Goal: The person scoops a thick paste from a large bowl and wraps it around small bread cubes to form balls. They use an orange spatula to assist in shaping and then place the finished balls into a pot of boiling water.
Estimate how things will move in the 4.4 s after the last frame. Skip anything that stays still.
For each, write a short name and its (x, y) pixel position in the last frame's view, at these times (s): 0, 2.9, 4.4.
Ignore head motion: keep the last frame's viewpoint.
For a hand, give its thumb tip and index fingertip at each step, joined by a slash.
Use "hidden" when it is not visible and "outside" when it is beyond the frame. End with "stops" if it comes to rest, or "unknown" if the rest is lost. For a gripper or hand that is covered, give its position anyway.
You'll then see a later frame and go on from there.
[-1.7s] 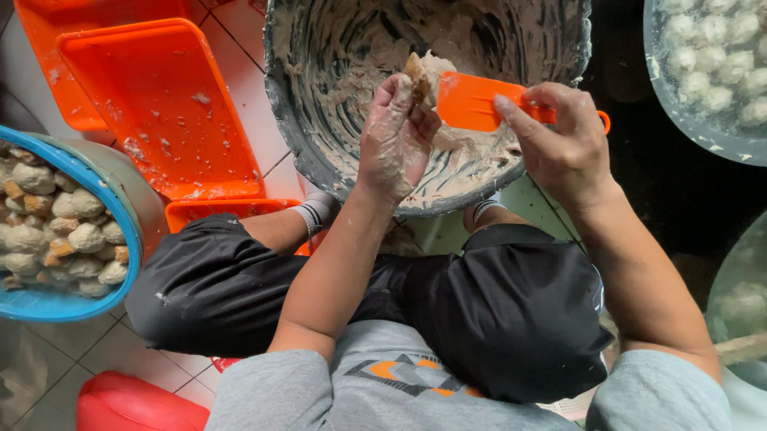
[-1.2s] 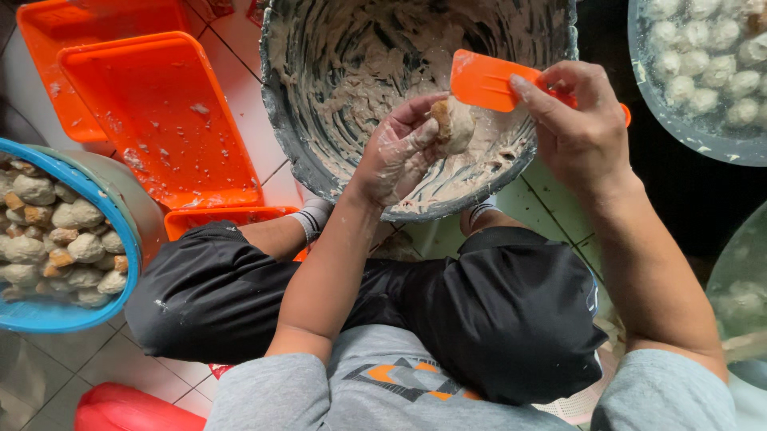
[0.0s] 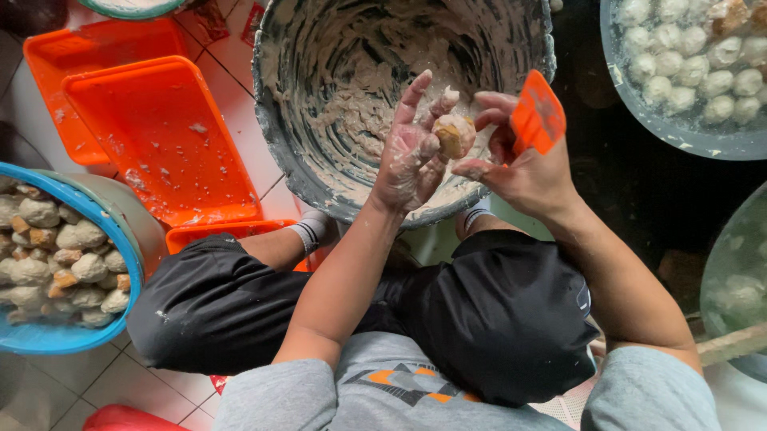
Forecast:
orange spatula: (535, 117) (580, 96) (570, 49)
left hand: (430, 144)/(427, 75) (217, 271)/(184, 267) (432, 103)/(417, 54)
right hand: (463, 162)/(483, 99) (587, 123)/(603, 125) (594, 67)/(592, 66)

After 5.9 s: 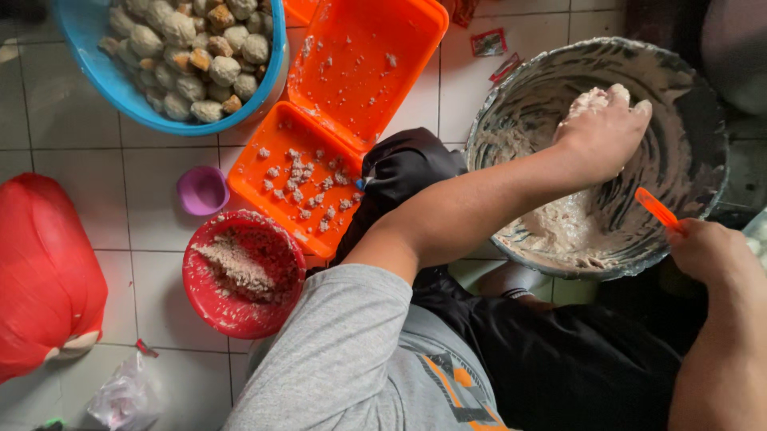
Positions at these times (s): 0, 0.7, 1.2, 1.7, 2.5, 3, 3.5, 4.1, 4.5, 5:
orange spatula: (663, 213) (659, 202) (656, 201) (647, 193) (648, 188) (647, 188) (648, 193) (666, 198) (694, 182) (572, 196)
golden bread cube: hidden hidden hidden hidden hidden hidden hidden hidden (573, 189) (544, 156)
left hand: (613, 150)/(635, 107) (542, 65)/outside (532, 34)/outside (554, 53)/outside (551, 65)/outside (547, 69)/outside (548, 66)/outside (499, 90)/(484, 72) (531, 154)/(543, 147) (532, 155)/(540, 138)
right hand: (670, 231)/(677, 227) (670, 221)/(675, 220) (672, 216)/(670, 213) (668, 216)/(664, 212) (670, 208)/(662, 203) (674, 207)/(663, 205) (671, 214)/(662, 210) (685, 216)/(689, 212) (704, 211)/(709, 202) (594, 206)/(596, 207)

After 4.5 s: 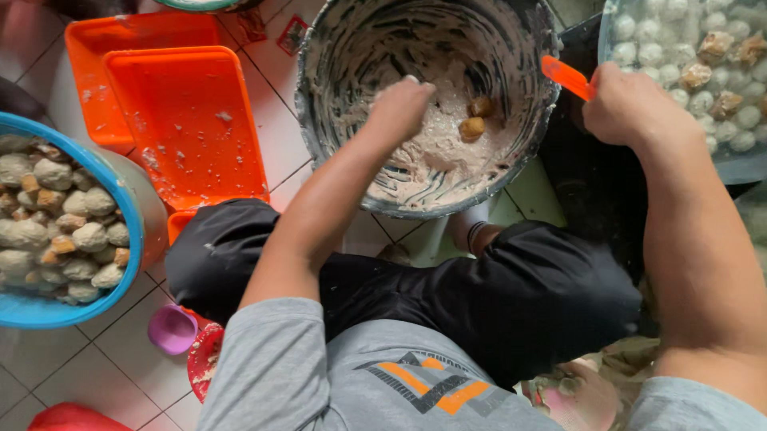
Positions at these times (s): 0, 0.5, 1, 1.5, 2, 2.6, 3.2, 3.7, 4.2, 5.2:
orange spatula: (572, 80) (468, 138) (428, 177) (442, 142) (424, 170) (443, 115) (447, 100) (450, 132) (452, 138) (482, 98)
golden bread cube: (471, 128) (429, 107) (378, 102) (373, 102) (372, 96) (388, 98) (402, 90) (399, 77) (407, 89) (439, 102)
left hand: (418, 110)/(427, 97) (422, 108)/(422, 89) (375, 101)/(362, 102) (380, 108)/(363, 94) (373, 103)/(365, 91) (386, 107)/(372, 97) (383, 87)/(394, 81) (385, 89)/(379, 84) (383, 97)/(381, 93) (418, 96)/(427, 90)
right hand: (589, 106)/(593, 94) (491, 140)/(494, 140) (447, 180)/(445, 170) (463, 146)/(450, 141) (445, 171)/(441, 167) (454, 128)/(447, 126) (472, 122)/(451, 93) (470, 135)/(474, 139) (473, 140)/(459, 132) (513, 113)/(495, 91)

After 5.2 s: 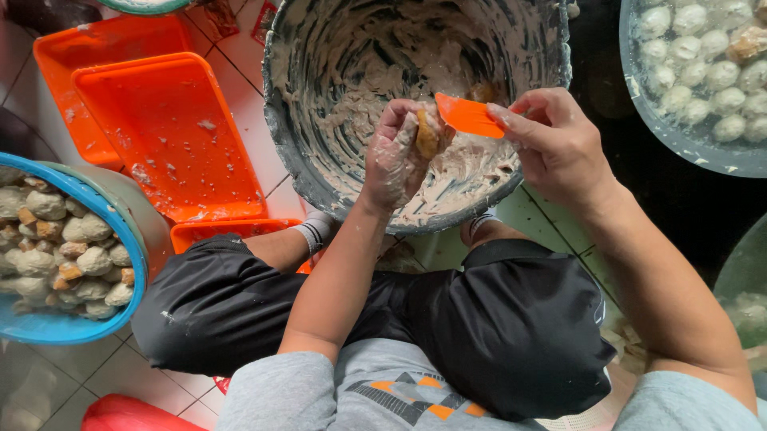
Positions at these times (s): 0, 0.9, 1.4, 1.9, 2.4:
orange spatula: (479, 119) (511, 132) (457, 152) (427, 189) (449, 125)
golden bread cube: (425, 132) (437, 125) (394, 114) (387, 118) (409, 120)
left hand: (408, 119)/(417, 111) (415, 113)/(426, 105) (404, 124)/(378, 116) (372, 115)/(374, 115) (394, 116)/(399, 111)
right hand: (517, 132)/(492, 113) (498, 143)/(504, 110) (481, 153)/(482, 151) (447, 190)/(446, 182) (480, 143)/(457, 123)

